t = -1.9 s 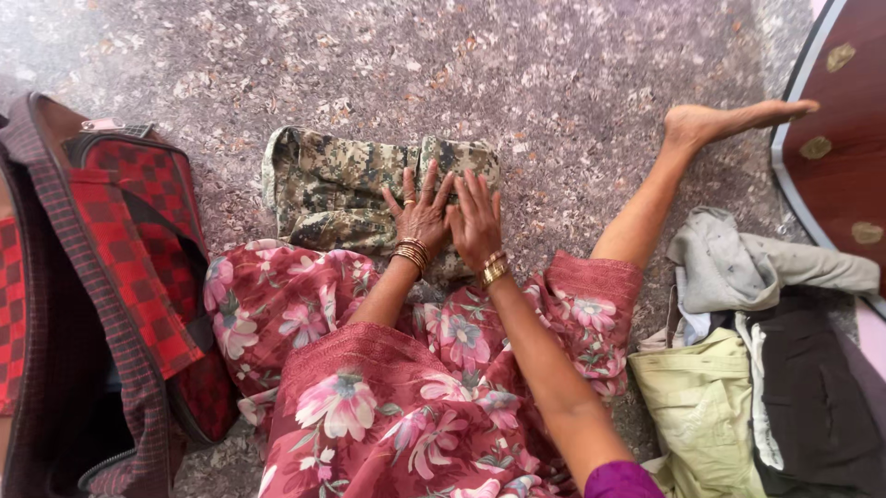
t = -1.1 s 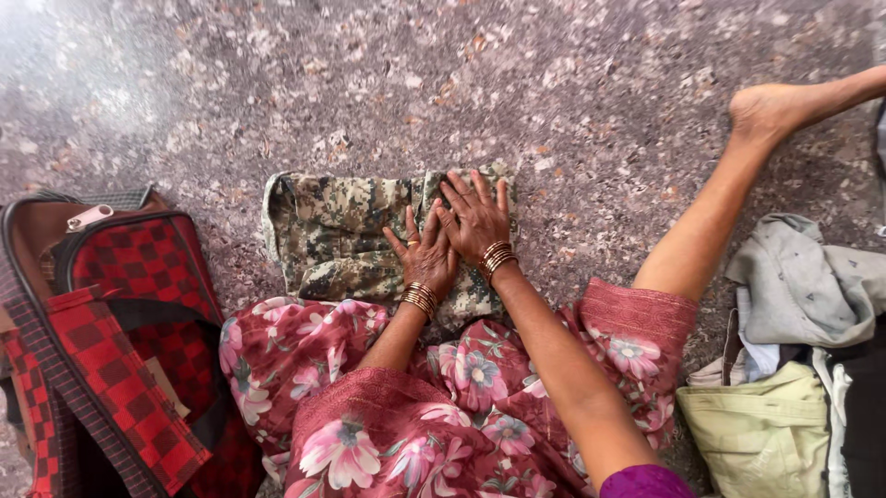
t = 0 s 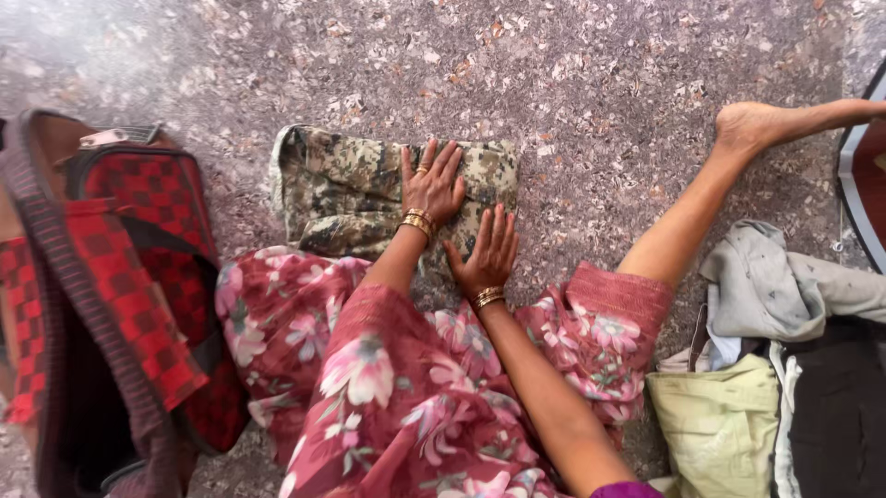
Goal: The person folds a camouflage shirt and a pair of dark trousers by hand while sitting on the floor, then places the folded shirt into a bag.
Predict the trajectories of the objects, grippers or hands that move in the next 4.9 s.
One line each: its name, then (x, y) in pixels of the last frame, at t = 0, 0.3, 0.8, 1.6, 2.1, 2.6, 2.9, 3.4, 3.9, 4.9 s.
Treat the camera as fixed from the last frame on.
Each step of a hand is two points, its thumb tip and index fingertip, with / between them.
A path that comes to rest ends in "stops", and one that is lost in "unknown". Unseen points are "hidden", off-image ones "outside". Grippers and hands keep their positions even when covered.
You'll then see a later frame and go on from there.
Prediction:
camouflage shirt: (395, 198) (395, 198) (415, 180) (377, 168) (442, 200) (439, 190) (440, 191) (445, 216) stops
left hand: (459, 181)/(455, 151) (459, 192)/(449, 158) (448, 202)/(435, 168) (372, 182)/(377, 170) (440, 228)/(432, 200) (402, 208)/(398, 191) (402, 203)/(387, 187) (415, 212)/(390, 204) (401, 200)/(395, 204) (436, 226)/(420, 191)
right hand: (447, 241)/(491, 210) (500, 224)/(530, 205) (508, 212)/(522, 186) (433, 166)/(460, 148) (491, 207)/(498, 196) (470, 209)/(500, 186) (467, 208)/(510, 177) (478, 221)/(504, 200) (455, 219)/(498, 174) (423, 198)/(420, 168)

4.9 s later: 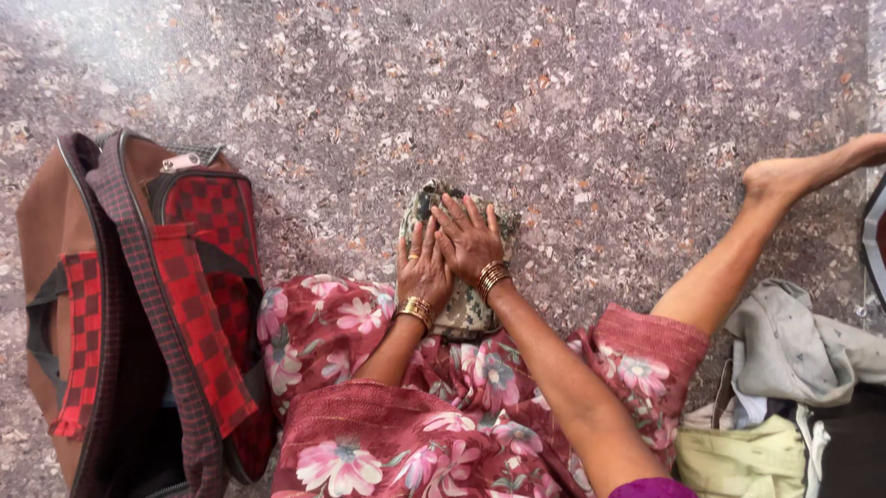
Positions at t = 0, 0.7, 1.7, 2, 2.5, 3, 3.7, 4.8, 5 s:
camouflage shirt: (460, 256) (463, 233) (479, 281) (486, 265) (485, 258) (485, 258) (491, 277) (477, 284) (480, 296)
left hand: (448, 262)/(435, 230) (449, 233)/(446, 200) (445, 295)/(429, 277) (499, 260)/(497, 224) (493, 252)/(490, 217) (503, 238)/(509, 210) (444, 256)/(419, 227) (398, 277)/(401, 259) (425, 302)/(417, 263)
right hand: (437, 236)/(436, 209) (431, 282)/(470, 242) (554, 238)/(564, 217) (501, 277)/(535, 254) (493, 272)/(526, 248) (491, 268)/(515, 241) (524, 298)/(575, 288) (525, 317)/(512, 301) (530, 325)/(510, 309)

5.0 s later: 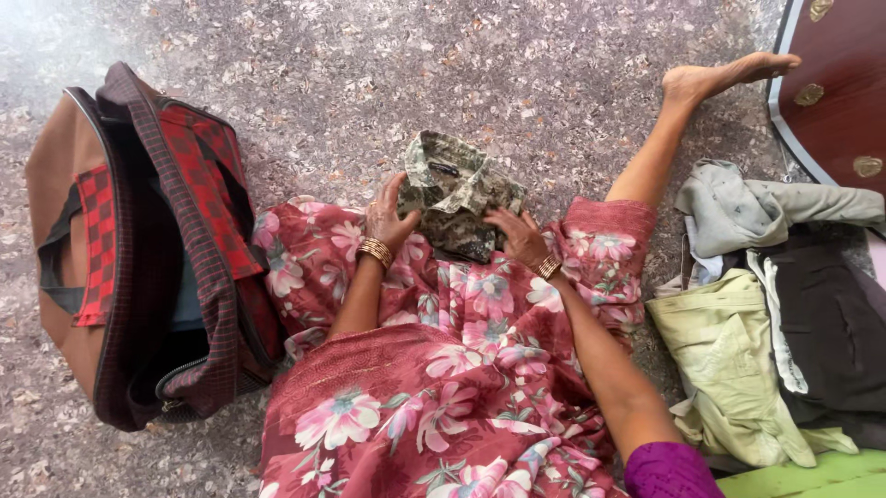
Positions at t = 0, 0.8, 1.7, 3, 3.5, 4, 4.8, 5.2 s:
camouflage shirt: (458, 194) (456, 206) (455, 197) (451, 201) (451, 201) (451, 201) (448, 214) (462, 179)
left hand: (414, 212)/(402, 173) (408, 208)/(395, 180) (464, 186)/(460, 161) (452, 191)/(446, 162) (462, 176)/(457, 153) (461, 176)/(461, 153) (397, 197)/(380, 178) (389, 194)/(394, 184)
right hand: (509, 233)/(488, 219) (493, 202)/(504, 191) (468, 189)/(480, 164) (477, 195)/(497, 174) (474, 180)/(489, 159) (469, 177)/(479, 155) (488, 211)/(501, 196) (514, 207)/(518, 202)

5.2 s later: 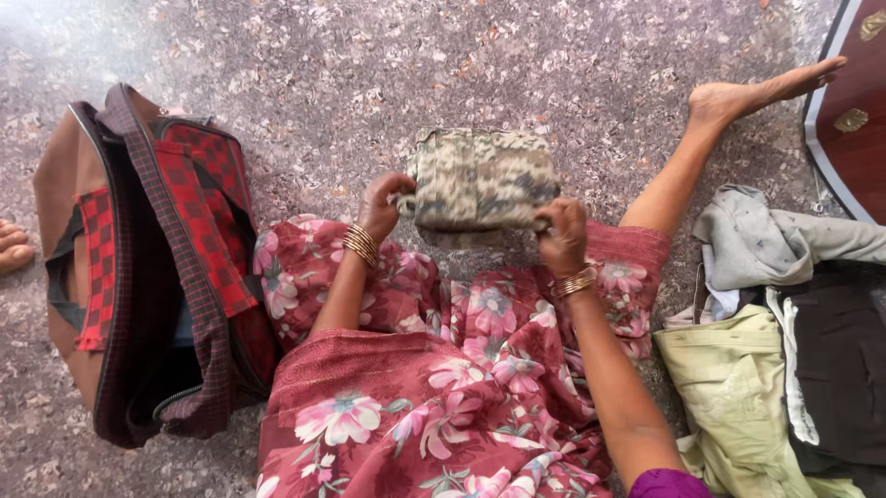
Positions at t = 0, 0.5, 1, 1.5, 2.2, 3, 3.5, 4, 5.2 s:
camouflage shirt: (480, 183) (472, 177) (472, 179) (486, 190) (6, 176) (175, 264) (196, 256) (245, 257) (200, 319)
left hand: (407, 195)/(413, 186) (472, 166)/(463, 138) (466, 173)/(455, 145) (452, 177)/(420, 158) (69, 274)/outside outside (214, 281)/(136, 262) (266, 280)/(204, 250) (310, 311)/(279, 291)
right hand: (533, 213)/(536, 208) (478, 170)/(490, 146) (474, 174)/(493, 145) (526, 185)/(542, 179) (122, 145)/(4, 106) (145, 215)/(126, 185) (237, 259)/(168, 223) (238, 238)/(215, 232) (282, 330)/(277, 326)

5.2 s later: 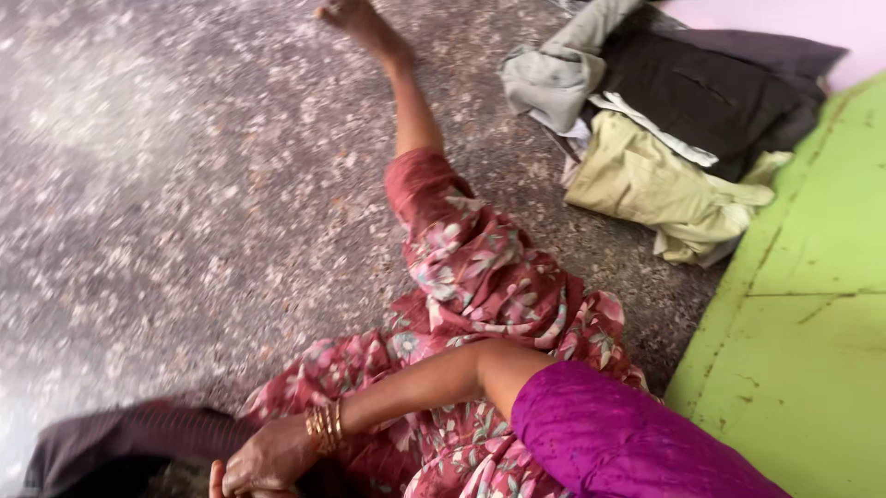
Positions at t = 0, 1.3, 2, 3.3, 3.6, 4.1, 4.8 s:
dark trousers: (699, 97) (470, 206) (398, 277) (262, 216) (263, 210) (243, 242) (278, 251)
left hand: (239, 459)/(187, 477) (377, 277)/(398, 247) (308, 353)/(318, 328) (252, 343)/(238, 367) (244, 333)/(253, 337) (185, 398)/(203, 388) (187, 419)/(188, 409)
right hand: (250, 493)/(247, 493) (451, 314)/(430, 294) (535, 191)/(549, 174) (385, 172)/(385, 151) (362, 186)/(369, 189) (374, 175)/(370, 189) (451, 104)/(425, 117)

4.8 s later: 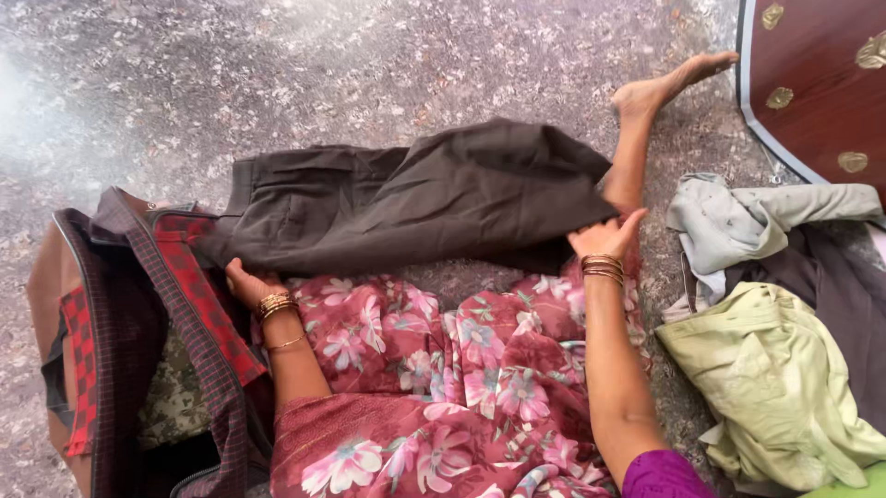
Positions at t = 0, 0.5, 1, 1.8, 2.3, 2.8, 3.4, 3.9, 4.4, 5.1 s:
dark trousers: (422, 201) (480, 170) (385, 104) (385, 114) (424, 109) (409, 114) (424, 174) (428, 308) (411, 99) (386, 134)
left hand: (231, 258)/(235, 250) (210, 255)/(215, 250) (87, 70)/(83, 62) (313, 225)/(317, 223) (311, 220)/(315, 221) (286, 215)/(292, 215) (244, 207)/(238, 205) (94, 257)/(35, 257) (183, 53)/(136, 22) (336, 229)/(316, 211)
right hand: (638, 201)/(602, 190) (731, 137)/(745, 133) (725, 30)/(773, 3) (602, 177)/(599, 162) (541, 200)/(532, 174) (536, 215)/(530, 206) (659, 273)/(651, 253) unknown

